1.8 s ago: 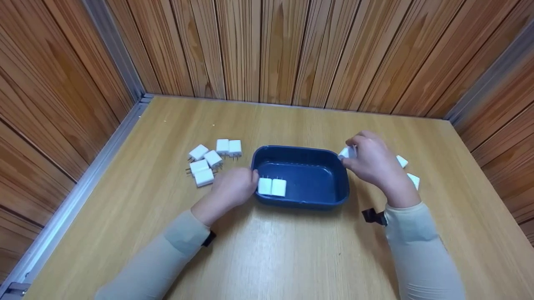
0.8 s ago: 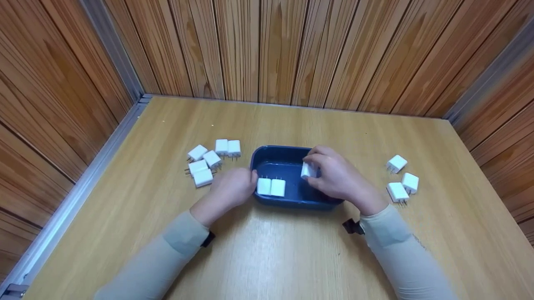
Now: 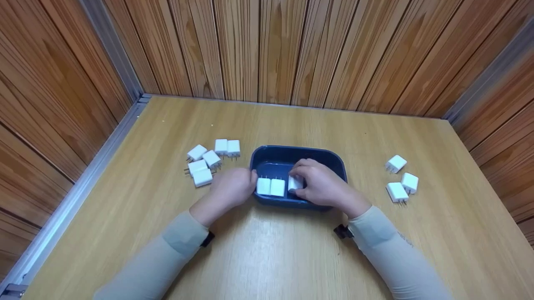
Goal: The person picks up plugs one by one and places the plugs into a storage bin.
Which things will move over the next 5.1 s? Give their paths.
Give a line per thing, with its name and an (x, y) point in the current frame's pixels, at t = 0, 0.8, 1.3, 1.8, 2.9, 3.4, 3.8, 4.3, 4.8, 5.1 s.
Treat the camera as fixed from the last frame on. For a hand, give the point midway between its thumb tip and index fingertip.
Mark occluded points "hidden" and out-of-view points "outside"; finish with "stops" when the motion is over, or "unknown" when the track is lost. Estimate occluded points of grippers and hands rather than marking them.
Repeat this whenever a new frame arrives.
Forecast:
right hand: (294, 184) (291, 189) (290, 191) (292, 183) (323, 151) (344, 143) (361, 142) (375, 151) (387, 168) (392, 178)

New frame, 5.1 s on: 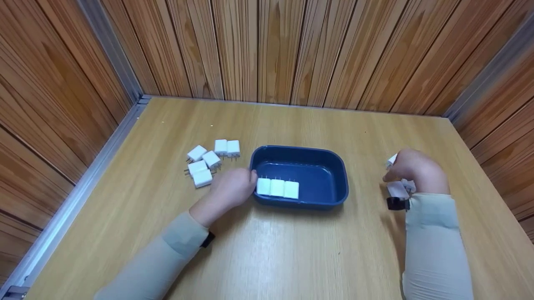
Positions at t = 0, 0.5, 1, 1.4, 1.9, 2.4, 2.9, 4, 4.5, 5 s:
white plug adapter: (397, 190) (397, 190) (398, 191) (399, 192) (396, 187) (381, 172) (366, 156) (333, 158) (321, 168) (313, 177)

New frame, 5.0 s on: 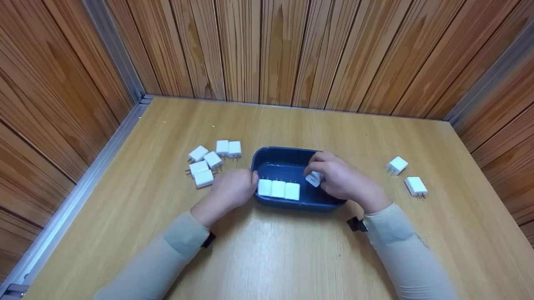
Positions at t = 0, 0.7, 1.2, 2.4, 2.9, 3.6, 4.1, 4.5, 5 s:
white plug adapter: (315, 178) (310, 188) (310, 192) (308, 192) stops
right hand: (318, 179) (313, 188) (313, 193) (313, 191) (309, 189) (307, 181) (315, 168) (329, 157) (355, 146)

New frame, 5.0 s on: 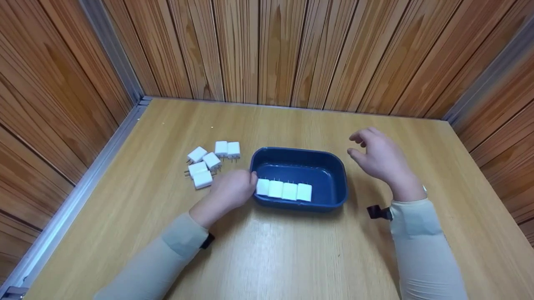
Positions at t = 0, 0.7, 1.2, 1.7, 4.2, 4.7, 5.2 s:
white plug adapter: (413, 185) (413, 185) (413, 185) (413, 185) (412, 186) (403, 175) (395, 165)
right hand: (354, 146) (386, 149) (401, 160) (407, 170) (409, 187) unknown

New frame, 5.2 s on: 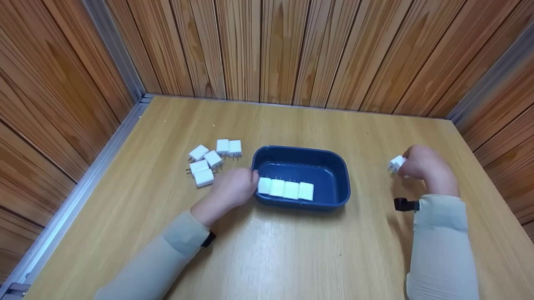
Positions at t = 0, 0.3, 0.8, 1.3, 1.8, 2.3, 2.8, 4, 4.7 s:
white plug adapter: (398, 164) (387, 158) (365, 154) (341, 161) (329, 171) (321, 182) (321, 189) (320, 193) (322, 194)
right hand: (404, 167) (390, 158) (364, 155) (341, 163) (330, 173) (325, 184) (325, 189) stops

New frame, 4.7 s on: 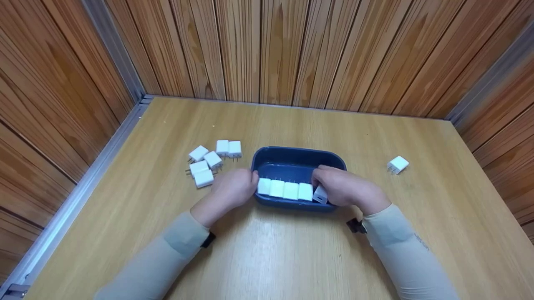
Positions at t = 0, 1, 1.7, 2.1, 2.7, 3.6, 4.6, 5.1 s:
right hand: (323, 190) (320, 189) (321, 178) (324, 169) (350, 152) (385, 150) (390, 162) (388, 169)

